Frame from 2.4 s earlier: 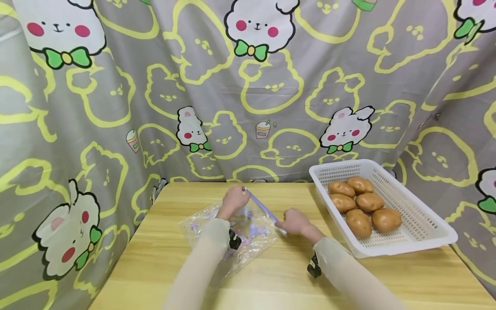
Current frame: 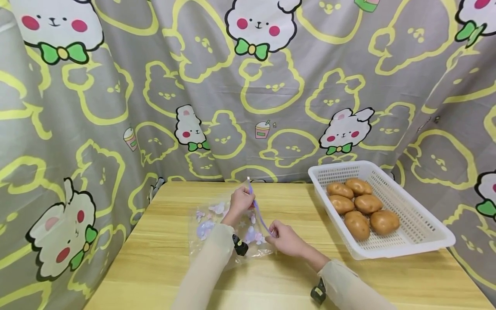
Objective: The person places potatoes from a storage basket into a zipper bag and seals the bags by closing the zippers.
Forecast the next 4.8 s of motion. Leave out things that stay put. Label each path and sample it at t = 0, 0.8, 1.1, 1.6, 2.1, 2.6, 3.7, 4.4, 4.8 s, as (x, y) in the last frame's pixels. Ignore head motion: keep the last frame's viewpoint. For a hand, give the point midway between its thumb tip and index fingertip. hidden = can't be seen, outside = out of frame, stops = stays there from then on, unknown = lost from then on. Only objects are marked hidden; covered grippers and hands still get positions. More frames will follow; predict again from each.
clear zipper bag with purple seal: (236, 230) (242, 227) (243, 227) (243, 228) (244, 228) (248, 225) (255, 219) stops
left hand: (252, 197) (263, 199) (264, 200) (265, 198) (267, 199) (267, 196) (262, 208) (262, 205) (255, 203)
right hand: (268, 238) (267, 234) (270, 237) (269, 237) (269, 227) (271, 227) (283, 216) (283, 212) (285, 211)

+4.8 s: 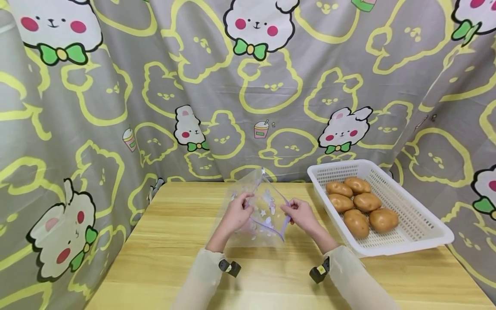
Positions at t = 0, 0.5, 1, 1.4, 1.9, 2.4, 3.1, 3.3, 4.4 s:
left hand: (254, 202) (254, 199) (246, 197) (243, 195) (237, 194) (236, 193) (237, 194) (242, 194) (251, 191)
right hand: (284, 210) (285, 206) (288, 201) (289, 197) (291, 197) (292, 198) (293, 201) (292, 201) (338, 196)

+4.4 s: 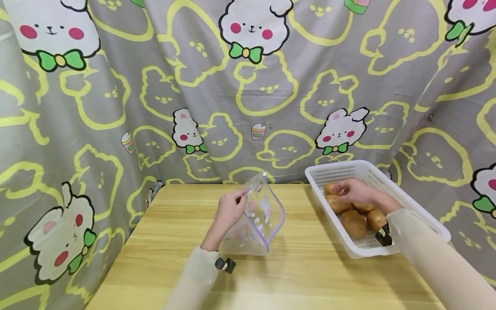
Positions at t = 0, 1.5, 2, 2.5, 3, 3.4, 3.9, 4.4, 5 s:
oblong brown potato: (338, 203) (335, 204) (334, 203) (335, 200) (335, 192) (336, 188) (328, 192) (314, 199) (297, 204)
right hand: (335, 197) (335, 205) (333, 205) (335, 203) (337, 195) (338, 190) (325, 191) (311, 198) (293, 202)

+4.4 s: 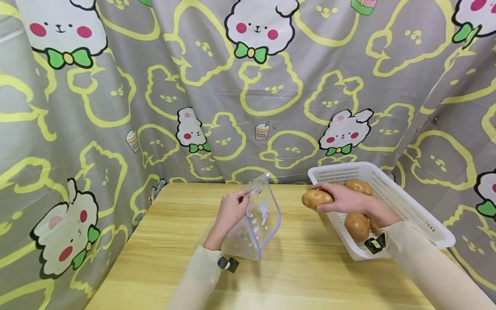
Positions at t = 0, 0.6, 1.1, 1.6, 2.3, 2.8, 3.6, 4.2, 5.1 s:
clear zipper bag with purple seal: (251, 223) (252, 223) (251, 223) (252, 223) (255, 223) (256, 222) (259, 219) (261, 215) (259, 213)
oblong brown potato: (318, 200) (301, 204) (288, 210) (278, 217) (277, 225) (275, 227) (272, 226) (268, 225) (263, 225)
left hand: (250, 195) (251, 194) (251, 195) (252, 197) (257, 196) (258, 196) (261, 187) (262, 183) (259, 180)
right hand: (315, 199) (296, 202) (285, 210) (275, 216) (275, 225) (272, 230) (270, 227) (273, 226) (273, 221)

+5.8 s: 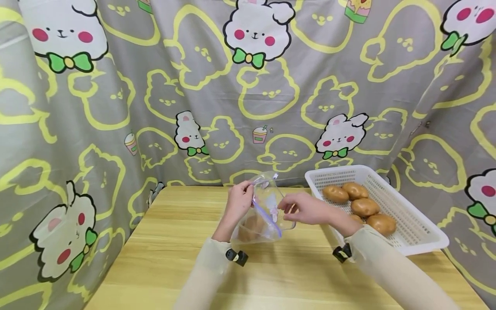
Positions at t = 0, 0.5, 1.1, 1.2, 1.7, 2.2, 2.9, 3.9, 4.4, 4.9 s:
plump brown potato: (354, 226) (354, 226) (353, 228) (354, 227) (354, 228) (354, 229) (352, 229) (354, 226) (356, 214) (343, 205)
right hand: (282, 216) (331, 213) (354, 225) (354, 226) (355, 229) (356, 230) (353, 231) (357, 229) (359, 216) (344, 207)

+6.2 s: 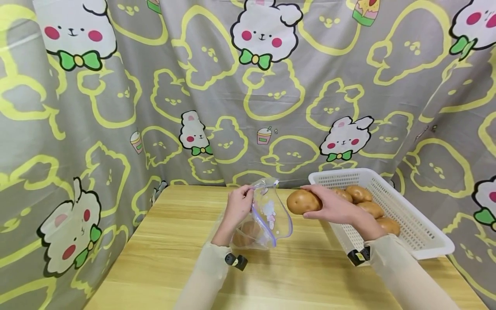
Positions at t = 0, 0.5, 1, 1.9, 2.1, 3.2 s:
plump brown potato: (304, 202) (293, 204) (285, 211) (281, 217) (280, 219) (273, 225)
right hand: (303, 202) (290, 203) (283, 211) (278, 218) (277, 219) (273, 223)

